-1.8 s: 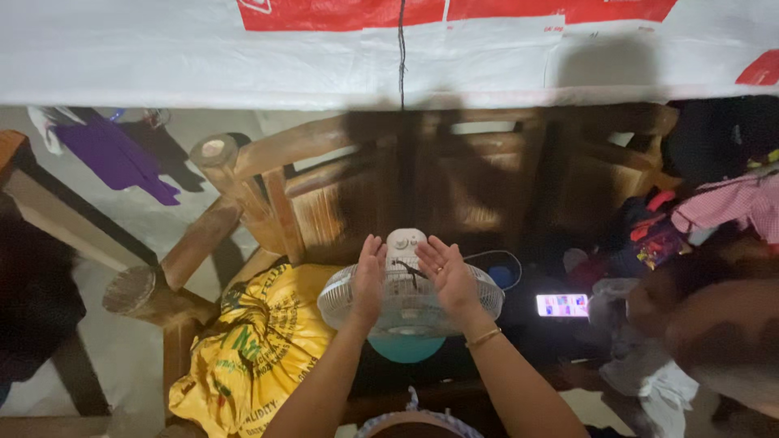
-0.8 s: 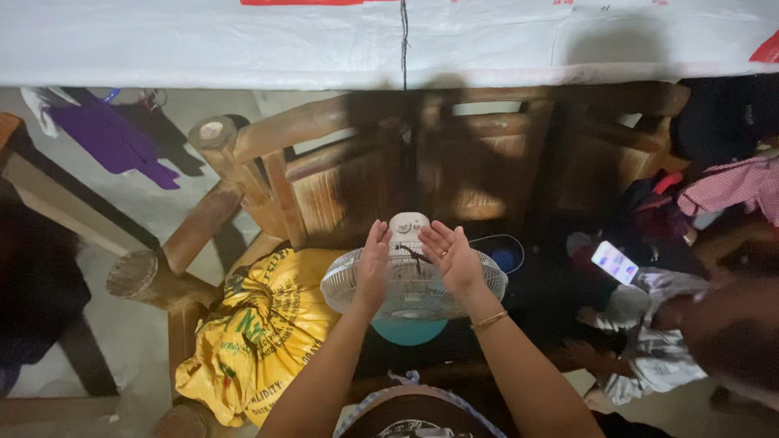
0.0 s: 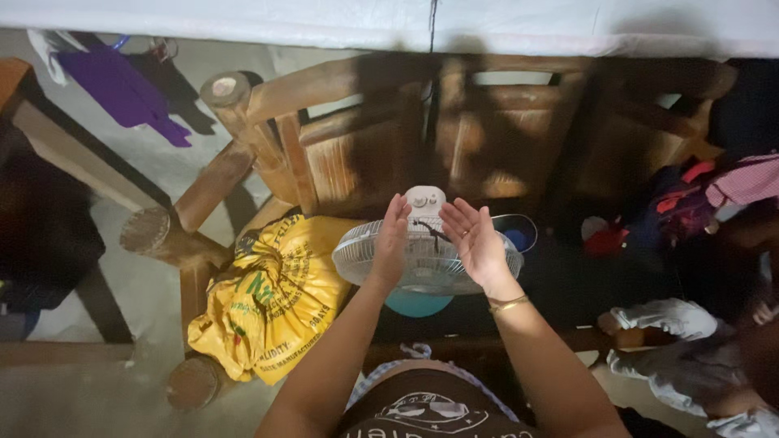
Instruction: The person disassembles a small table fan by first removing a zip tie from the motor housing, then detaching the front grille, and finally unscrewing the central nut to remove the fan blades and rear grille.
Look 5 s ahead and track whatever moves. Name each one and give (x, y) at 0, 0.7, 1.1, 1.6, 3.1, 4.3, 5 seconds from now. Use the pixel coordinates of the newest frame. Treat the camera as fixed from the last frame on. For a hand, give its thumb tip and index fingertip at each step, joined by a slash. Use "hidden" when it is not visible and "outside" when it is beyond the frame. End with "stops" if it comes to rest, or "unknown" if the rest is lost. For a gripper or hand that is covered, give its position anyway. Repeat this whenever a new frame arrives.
black zip tie: (432, 231) (429, 231) (430, 231) (433, 235) (436, 249) (424, 221) (431, 225)
left hand: (402, 220)/(398, 196) (411, 225)/(401, 196) (420, 235)/(426, 221) (426, 241)/(422, 223) (423, 244)/(421, 242) (426, 230)/(422, 224) (418, 212)/(420, 207)
right hand: (486, 206)/(455, 199) (440, 228)/(439, 216) (439, 234)/(439, 230) (437, 236)/(437, 231) (438, 253)/(437, 245) (427, 208)/(432, 209) (433, 223)/(434, 221)

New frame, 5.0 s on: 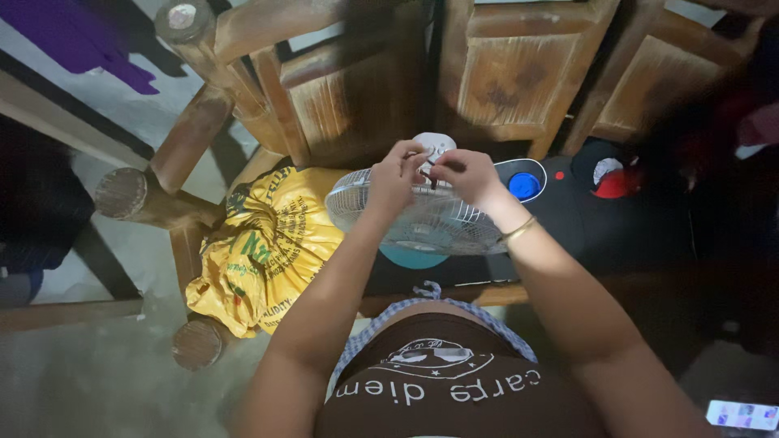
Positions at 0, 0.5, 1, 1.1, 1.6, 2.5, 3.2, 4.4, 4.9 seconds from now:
black zip tie: (432, 174) (450, 162) (436, 154) (438, 152) (448, 181) (431, 172) (423, 180) (422, 185) (418, 190)
left hand: (418, 160)/(420, 154) (441, 186)/(432, 179) (436, 181)/(427, 177) (437, 181)/(431, 175) (425, 184)/(430, 178) (432, 184)/(422, 179) (428, 203)/(421, 188) (426, 179)/(420, 177) (412, 184)/(409, 178)
right hand: (434, 172)/(436, 170) (454, 153)/(452, 158) (439, 170)/(440, 168) (438, 167)/(439, 166) (427, 189)/(429, 165) (454, 165)/(450, 158) (437, 190)/(441, 185) (452, 177)/(451, 166) (432, 197)/(434, 191)

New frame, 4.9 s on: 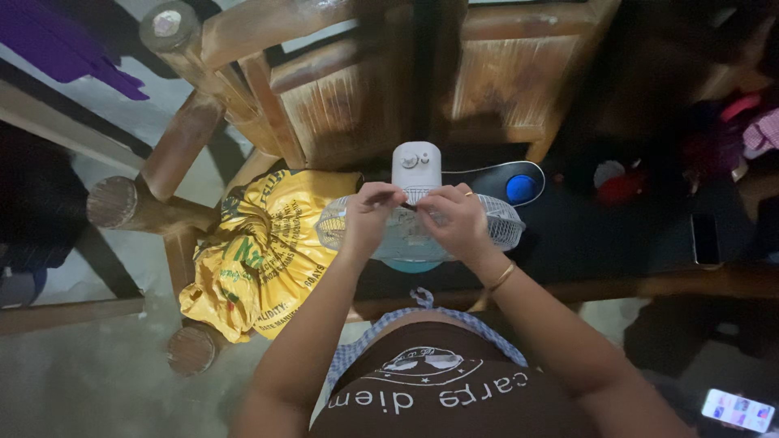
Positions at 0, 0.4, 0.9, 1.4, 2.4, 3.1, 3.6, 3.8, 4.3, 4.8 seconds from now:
black zip tie: (407, 204) (409, 182) (407, 187) (389, 192) (410, 175) (412, 180) (407, 182) (406, 175) (415, 187) (409, 189)
left hand: (401, 197)/(398, 191) (402, 193)/(392, 187) (415, 204)/(407, 195) (389, 200)/(387, 203) (403, 181)/(400, 179) (412, 200)/(408, 191) (412, 198)/(407, 190) (413, 198)/(408, 192) (410, 203)/(400, 193) (411, 204)/(403, 195)
right hand: (420, 212)/(422, 206) (420, 194)/(418, 192) (420, 199)/(418, 189) (414, 212)/(413, 203) (417, 204)/(420, 201) (425, 194)/(427, 190) (416, 197)/(421, 194) (423, 199)/(421, 193) (422, 197)/(424, 193) (420, 206)/(428, 197)

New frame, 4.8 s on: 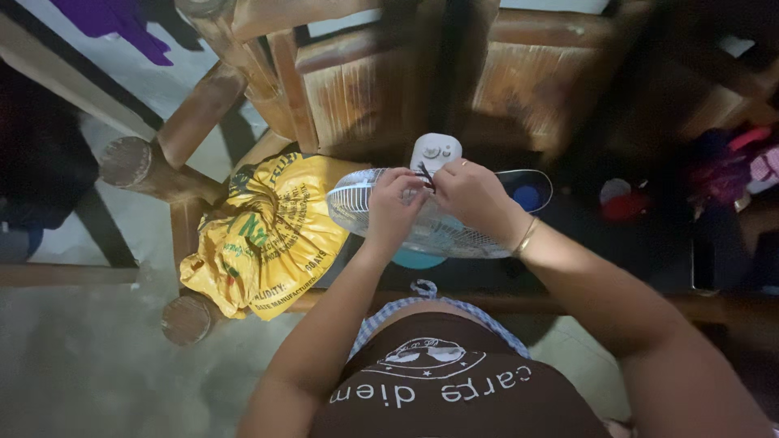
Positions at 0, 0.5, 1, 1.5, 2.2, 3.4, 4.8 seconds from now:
black zip tie: (426, 178) (438, 180) (434, 178) (436, 179) (444, 180) (543, 225) hidden
left hand: (426, 194)/(419, 184) (427, 194)/(417, 187) (426, 195)/(418, 185) (428, 192)/(418, 180) (431, 196)/(424, 181) (345, 166)/(347, 157) (458, 226)/(462, 177)
right hand: (436, 195)/(444, 187) (446, 190)/(447, 183) (440, 189)/(445, 188) (448, 189)/(450, 183) (470, 177)/(472, 170) (556, 213)/(553, 207) (511, 228)/(507, 217)

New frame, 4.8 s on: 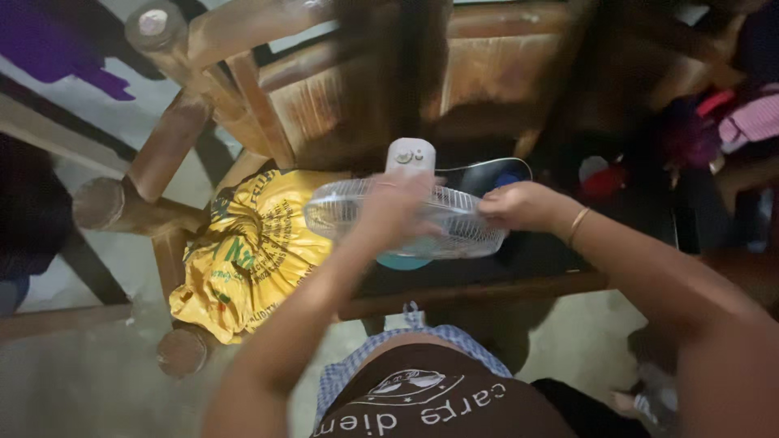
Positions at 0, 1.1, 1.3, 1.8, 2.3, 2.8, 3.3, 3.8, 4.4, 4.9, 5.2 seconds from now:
left hand: (435, 233)/(434, 183) (459, 224)/(448, 189) (464, 226)/(451, 183) (341, 203)/(336, 197) (342, 200)/(344, 201) (327, 218)/(302, 205) (323, 219)/(310, 213) (360, 216)/(331, 188) (353, 204)/(334, 196) (351, 193)/(335, 194) (352, 194)/(326, 200)
right hand: (491, 227)/(486, 216) (483, 231)/(497, 224) (487, 228)/(496, 220) (484, 221)/(497, 204) (490, 224)/(508, 201) (486, 247)/(487, 229) (507, 196)/(508, 181) (479, 209)/(494, 202) (470, 206)/(495, 203) (485, 183)/(493, 193) (486, 181)/(495, 196)

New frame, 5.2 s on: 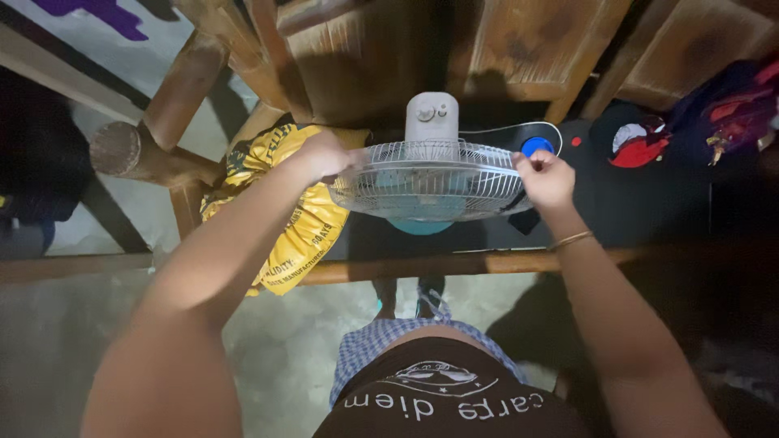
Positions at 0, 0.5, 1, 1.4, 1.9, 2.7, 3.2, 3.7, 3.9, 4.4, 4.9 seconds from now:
white table fan with wire grille and teal base: (432, 174) (425, 180) (422, 176) (426, 184) (422, 185) (425, 195) (422, 192) (425, 198) (430, 206) (425, 197) (434, 193)
left hand: (368, 164)/(339, 169) (375, 169)/(365, 171) (309, 178)/(312, 187) (330, 195)/(333, 200) (327, 210)/(334, 204) (332, 224)/(332, 221) (328, 218)/(333, 219) (329, 213)/(334, 222) (325, 218)/(327, 221) (321, 202)/(328, 194) (320, 195)/(322, 189)
right hand: (518, 153)/(526, 170) (524, 162)/(526, 170) (529, 156)/(528, 169) (532, 166)/(533, 184) (525, 166)/(530, 184) (530, 163)/(533, 183) (531, 167)/(535, 187) (540, 173)/(542, 198) (565, 184)/(553, 189) (490, 215)/(485, 213) (439, 210)/(433, 207)

